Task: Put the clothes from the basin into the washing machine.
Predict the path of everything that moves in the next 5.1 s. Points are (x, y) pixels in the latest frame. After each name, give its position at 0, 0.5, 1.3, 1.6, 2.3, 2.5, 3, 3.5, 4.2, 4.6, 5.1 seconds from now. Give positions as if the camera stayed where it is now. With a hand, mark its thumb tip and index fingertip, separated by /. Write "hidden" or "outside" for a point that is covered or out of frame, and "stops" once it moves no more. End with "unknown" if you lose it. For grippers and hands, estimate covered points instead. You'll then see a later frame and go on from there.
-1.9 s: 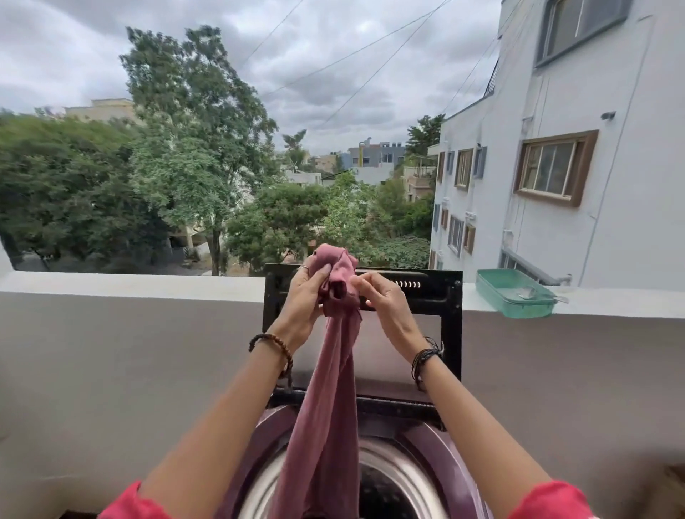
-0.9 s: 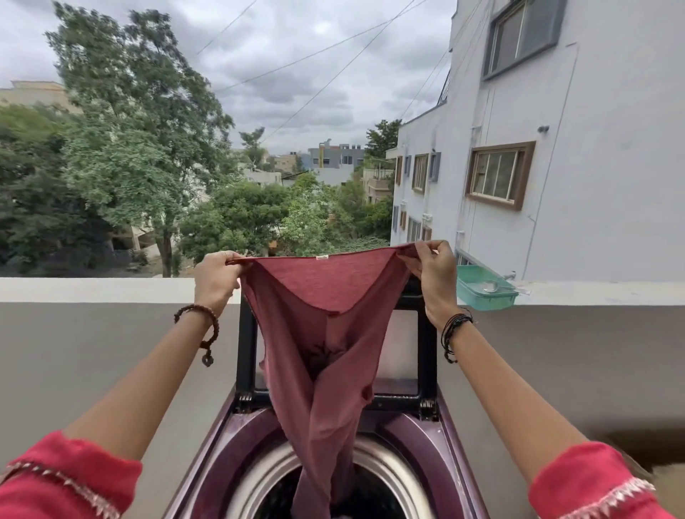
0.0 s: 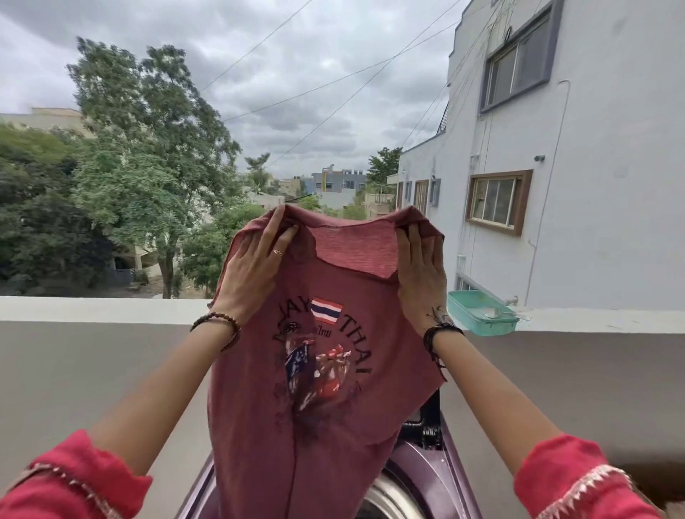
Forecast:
maroon printed T-shirt: (319, 358) (329, 389) (340, 503) outside outside stops
left hand: (263, 275)/(286, 226) (267, 265)/(280, 249) (307, 368)/(310, 375) (311, 471)/(316, 466) (495, 467)/(500, 477) outside outside outside outside outside outside
right hand: (416, 279)/(404, 232) (393, 292)/(387, 237) (355, 363)/(355, 362) (358, 458)/(346, 454) (522, 489)/(513, 489) outside outside outside outside outside outside

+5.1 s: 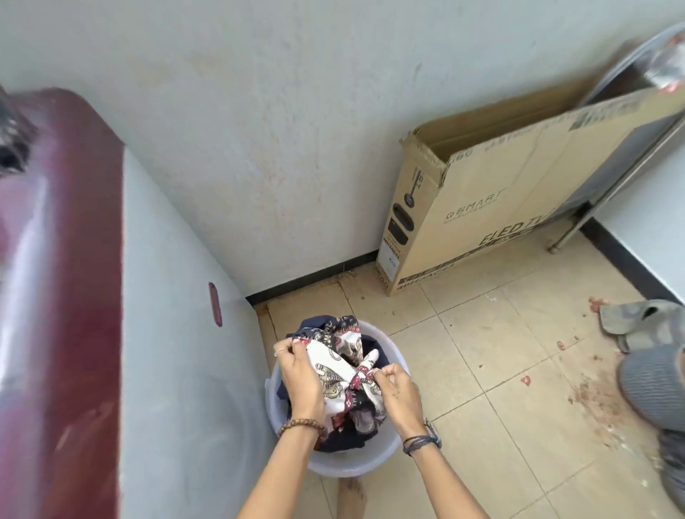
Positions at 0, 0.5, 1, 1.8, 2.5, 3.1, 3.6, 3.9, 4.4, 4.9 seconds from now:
elephant-print pants: (339, 380) (362, 413) (335, 512) hidden hidden hidden hidden hidden outside hidden
left hand: (294, 343)/(299, 345) (253, 200)/(257, 200) (331, 331)/(266, 208) unknown
right hand: (374, 371)/(376, 381) (366, 329)/(387, 369) unknown

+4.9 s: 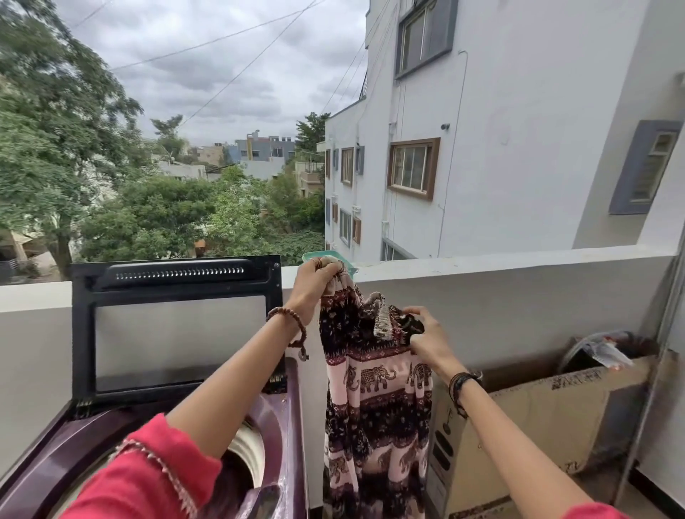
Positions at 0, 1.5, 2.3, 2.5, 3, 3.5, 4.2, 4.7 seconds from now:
elephant-print pants: (375, 396) (143, 200) (43, 180) (72, 216) (128, 332) (137, 419) outside outside
left hand: (338, 267)/(338, 271) outside outside outside (44, 197)/(36, 203) (79, 324)/(59, 335) (88, 484)/(115, 468) (238, 446)/(242, 446)
right hand: (412, 342)/(401, 315) (107, 51)/(133, 56) outside (54, 16)/(86, 15) (130, 181)/(151, 191) (142, 304)/(160, 301) (181, 441)/(182, 451) (277, 428)/(280, 441)

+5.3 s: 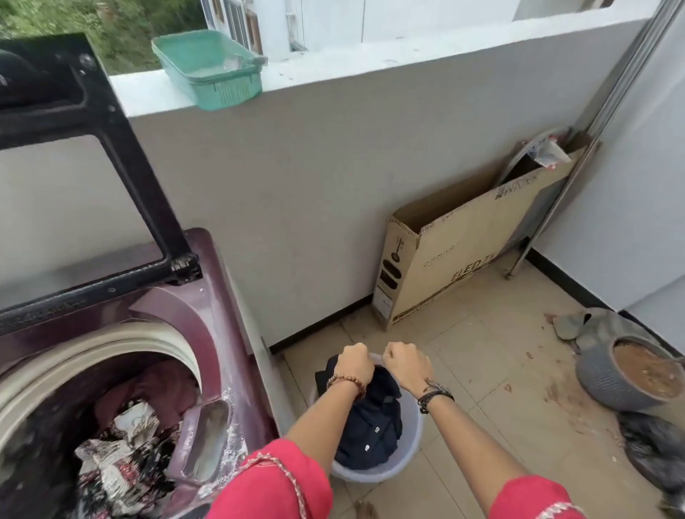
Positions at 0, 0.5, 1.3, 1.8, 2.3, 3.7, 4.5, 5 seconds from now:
navy blue trousers: (366, 423) (366, 423) (348, 411) (358, 405) (377, 386) (348, 222) hidden hidden
left hand: (362, 360)/(365, 362) (368, 386)/(371, 392) (378, 394)/(389, 389) (384, 368)/(386, 368) (396, 342)/(403, 340) outside unknown
right hand: (389, 352)/(388, 359) (402, 388)/(399, 393) (388, 431)/(394, 431) (391, 426)/(399, 419) (392, 437)/(402, 409) (482, 221)/(477, 220) unknown

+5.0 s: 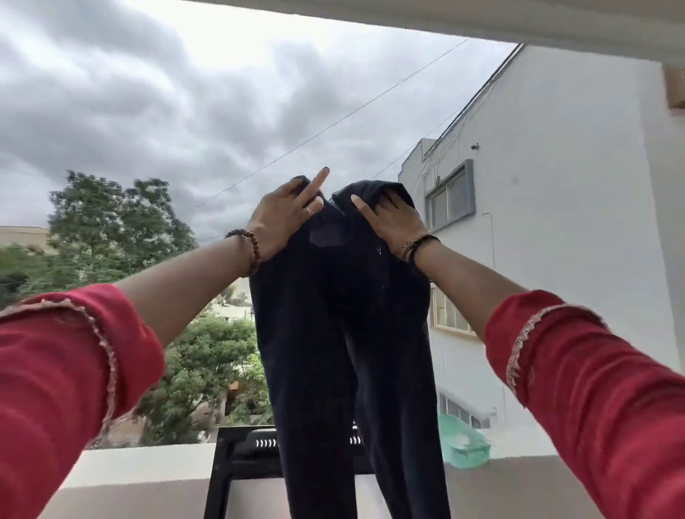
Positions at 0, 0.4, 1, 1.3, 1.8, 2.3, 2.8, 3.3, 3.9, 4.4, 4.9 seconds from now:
navy blue trousers: (342, 332) (298, 281) (296, 321) (313, 355) (283, 469) outside outside outside outside stops
left hand: (291, 229)/(323, 196) (264, 140)/(275, 126) (283, 168)/(272, 166) (281, 200)/(273, 203) (261, 302)/(255, 314) (265, 354)/(250, 372) outside outside outside outside outside
right hand: (377, 233)/(356, 189) (340, 169)/(315, 123) (322, 202)/(301, 151) (337, 214)/(321, 185) (336, 295)/(335, 299) (332, 352)/(340, 362) outside outside outside outside outside

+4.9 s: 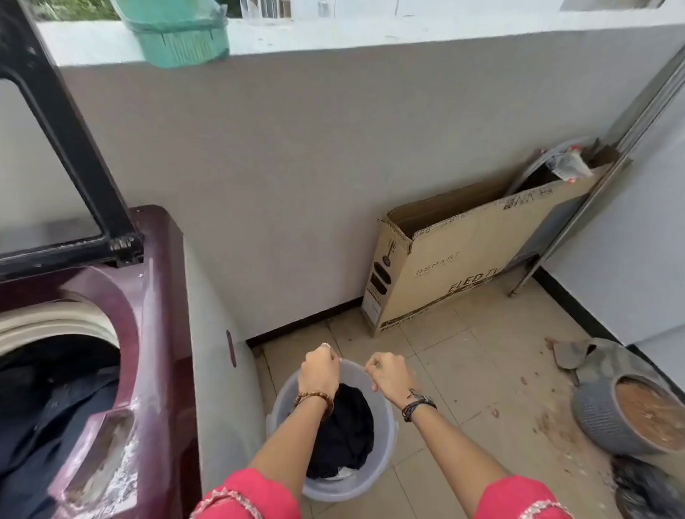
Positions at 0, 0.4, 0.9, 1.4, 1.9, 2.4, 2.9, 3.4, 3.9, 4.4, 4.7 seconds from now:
black pants: (342, 430) (342, 430) (330, 425) (332, 425) (349, 400) (368, 381) (342, 419) (349, 403) (391, 385) (380, 362) (391, 362)
left hand: (334, 355)/(334, 361) (309, 422)/(317, 426) (319, 412)/(317, 392) (335, 395)/(342, 396) (356, 368)/(348, 358) (316, 332)/(315, 337) (332, 296)/(342, 310) (344, 254)/(355, 279) (320, 373)/(317, 370) (303, 339)/(335, 356) (354, 307)/(360, 316)
right hand: (373, 364)/(365, 376) (366, 403)/(357, 409) (347, 419)/(349, 419) (339, 416)/(346, 401) (374, 356)/(369, 358) (397, 291)/(386, 298) (350, 330)/(347, 320) (374, 286)/(372, 281) (435, 212)/(438, 219) (447, 193)/(449, 198) (462, 157)/(477, 184)

